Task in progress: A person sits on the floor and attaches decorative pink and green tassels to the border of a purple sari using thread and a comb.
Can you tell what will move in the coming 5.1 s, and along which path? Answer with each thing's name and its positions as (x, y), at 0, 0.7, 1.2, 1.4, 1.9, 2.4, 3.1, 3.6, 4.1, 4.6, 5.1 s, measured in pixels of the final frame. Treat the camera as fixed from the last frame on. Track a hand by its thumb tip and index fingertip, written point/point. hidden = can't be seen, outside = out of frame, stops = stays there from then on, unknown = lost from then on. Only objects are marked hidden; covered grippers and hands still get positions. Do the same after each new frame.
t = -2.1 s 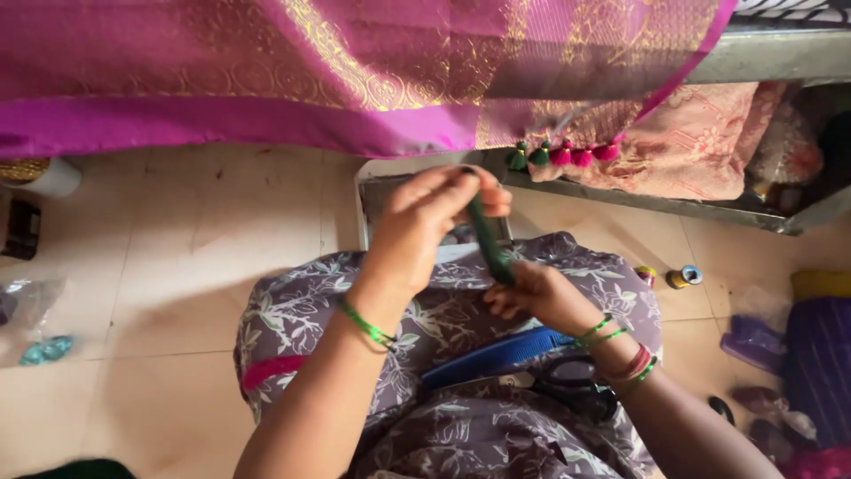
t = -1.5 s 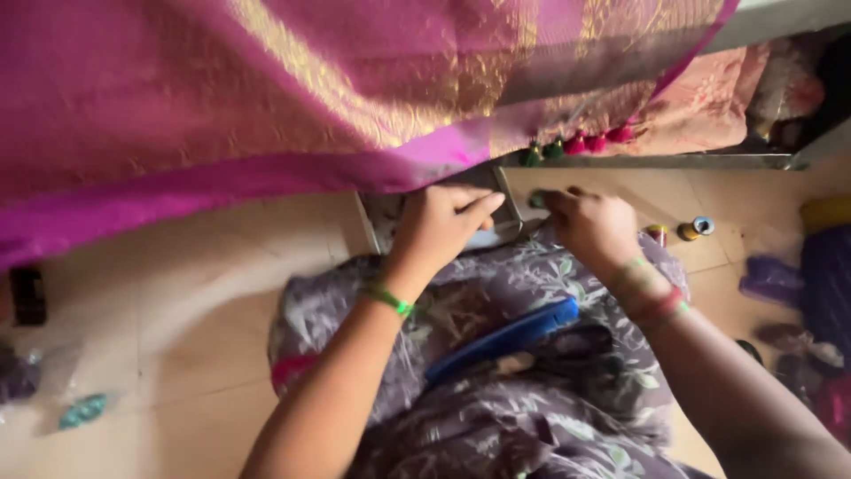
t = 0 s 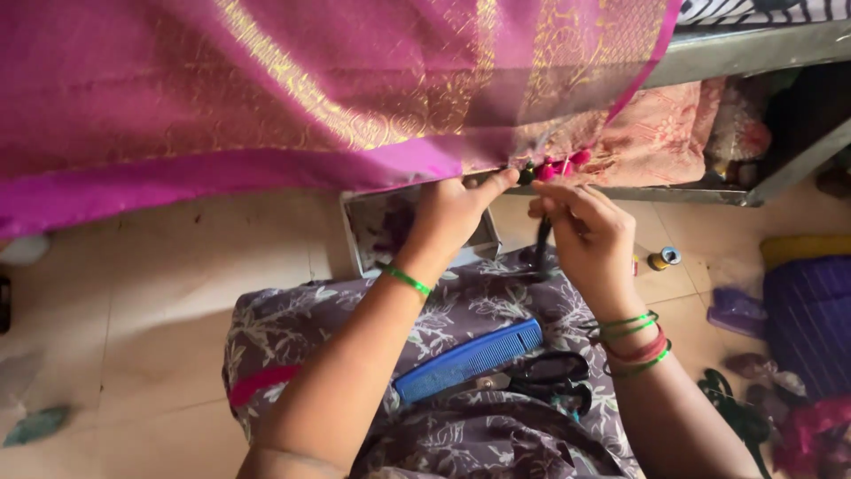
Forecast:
dark green thread bundle: (543, 239) (518, 252) (611, 229) (602, 225) (514, 232) (482, 228) (486, 236) (474, 249) (481, 237) (489, 224) (501, 193)
purple sari with gold border: (346, 90) (361, 93) (361, 93) (361, 93) (356, 82) (353, 87) (358, 97) (354, 102) (352, 119) (343, 124) (338, 122)
left hand: (515, 174)/(500, 162) (510, 240)/(507, 210) (477, 279)/(462, 278) (510, 198)/(500, 186) (506, 171)/(490, 158) (490, 185)/(493, 181) (493, 188)/(495, 179) (502, 174)/(507, 194) (502, 169)/(504, 197) (504, 153)/(515, 179) (502, 156)/(519, 164)
right hand: (551, 199)/(543, 182) (522, 229)/(531, 207) (759, 161)/(753, 170) (639, 190)/(638, 178) (523, 193)/(521, 194) (510, 194)/(505, 196) (508, 199)/(502, 201) (559, 192)/(570, 186) (555, 146)/(570, 124) (520, 157)/(521, 154) (552, 133)/(563, 133)

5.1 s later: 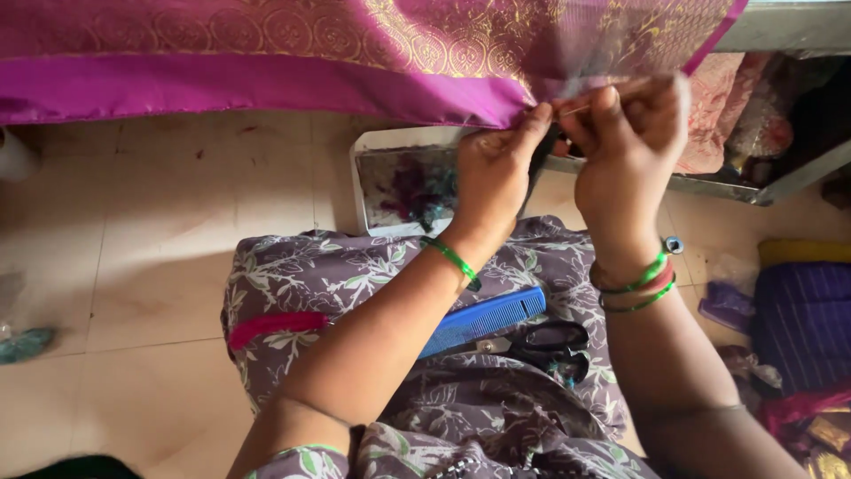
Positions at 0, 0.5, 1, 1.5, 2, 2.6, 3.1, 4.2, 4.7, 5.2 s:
dark green thread bundle: (540, 157) (544, 161) (540, 158) (528, 166) (666, 101) (518, 206) (525, 170) (556, 198) (537, 207) (540, 160)
left hand: (545, 117)/(561, 128) (544, 120)/(563, 142) (544, 117)/(560, 147) (539, 109)/(561, 132) (535, 125)/(548, 146) (527, 165)/(541, 166) (513, 183)/(518, 182) (549, 131)/(551, 142) (540, 158)/(553, 147) (535, 162)/(549, 162)
right hand: (606, 93)/(619, 94) (630, 85)/(630, 86) (608, 86)/(625, 91) (618, 86)/(632, 88) outside/(830, 85) (552, 262)/(529, 270) (553, 126)/(533, 125) (573, 210)/(548, 234) (531, 243)/(518, 266) (580, 133)/(539, 137)

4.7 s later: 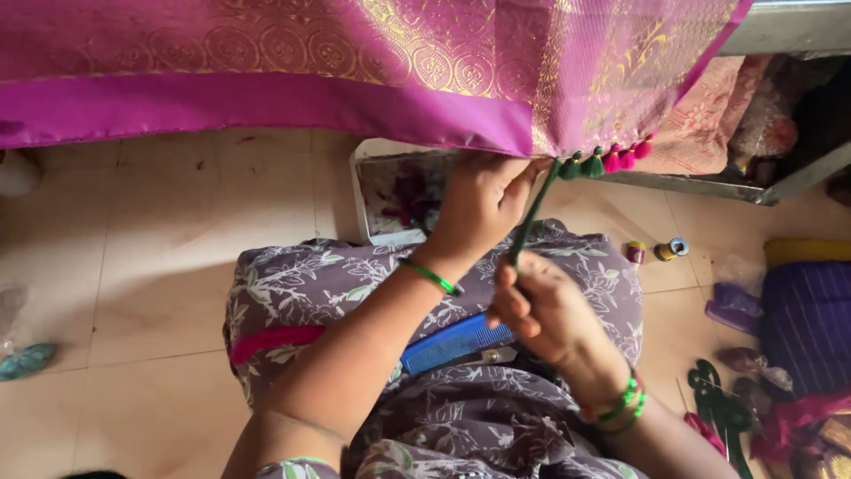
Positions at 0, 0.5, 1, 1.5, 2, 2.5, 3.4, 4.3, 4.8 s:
dark green thread bundle: (532, 216) (535, 168) (517, 178) (508, 200) (538, 146) (523, 209) (547, 206) (561, 213) (545, 216)
left hand: (534, 167)/(546, 156) (530, 171)/(543, 170) (418, 120)/(411, 176) (514, 137)/(513, 133) (542, 161)/(543, 151) (549, 137)/(540, 161) (529, 145)/(526, 155) (544, 135)/(539, 137) (532, 167)/(541, 148)
right hand: (528, 251)/(515, 274) (574, 141)/(533, 146) (547, 134)/(540, 132) (548, 140)/(533, 145) (559, 136)/(548, 122) (545, 170)/(526, 183) (563, 216)/(532, 226) (579, 234)/(562, 259) (551, 257)/(538, 279)

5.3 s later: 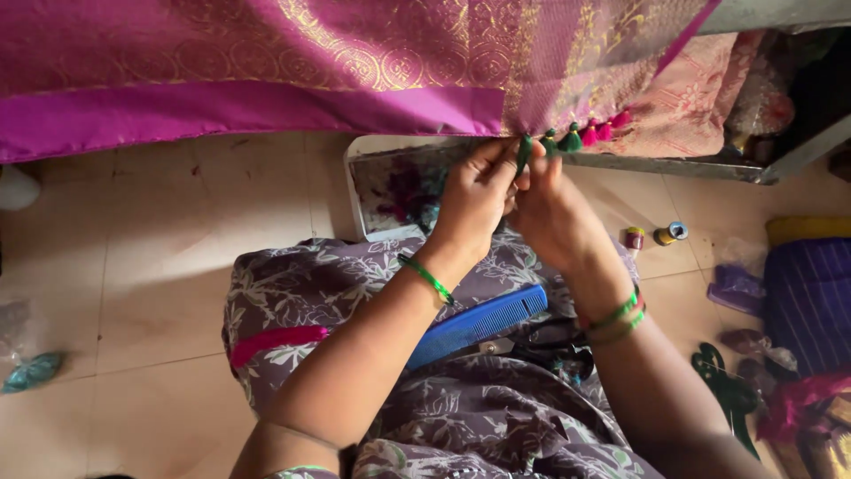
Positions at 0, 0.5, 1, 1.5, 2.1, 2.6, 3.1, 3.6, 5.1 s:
dark green thread bundle: (523, 157) (516, 198) (528, 166) (512, 196) (509, 194) (502, 180) (500, 182) (497, 207) (501, 224)
blue plastic comb: (475, 325) (475, 325) (475, 325) (475, 325) (475, 325) (475, 325) (500, 285) (624, 173) (472, 284)
left hand: (522, 153)/(538, 155) (506, 140)/(509, 132) (526, 142)/(524, 145) (531, 140)/(527, 159) (521, 147)/(503, 131) (534, 122)/(516, 145) (526, 122)/(517, 144) (531, 123)/(534, 136) (525, 163)/(534, 163)
right hand: (559, 164)/(517, 172) (536, 141)/(523, 154) (545, 134)/(534, 132) (525, 160)/(521, 159) (541, 144)/(535, 157) (523, 263)/(517, 255) (539, 288)/(505, 278) (603, 185)/(583, 174) (543, 126)/(536, 143)

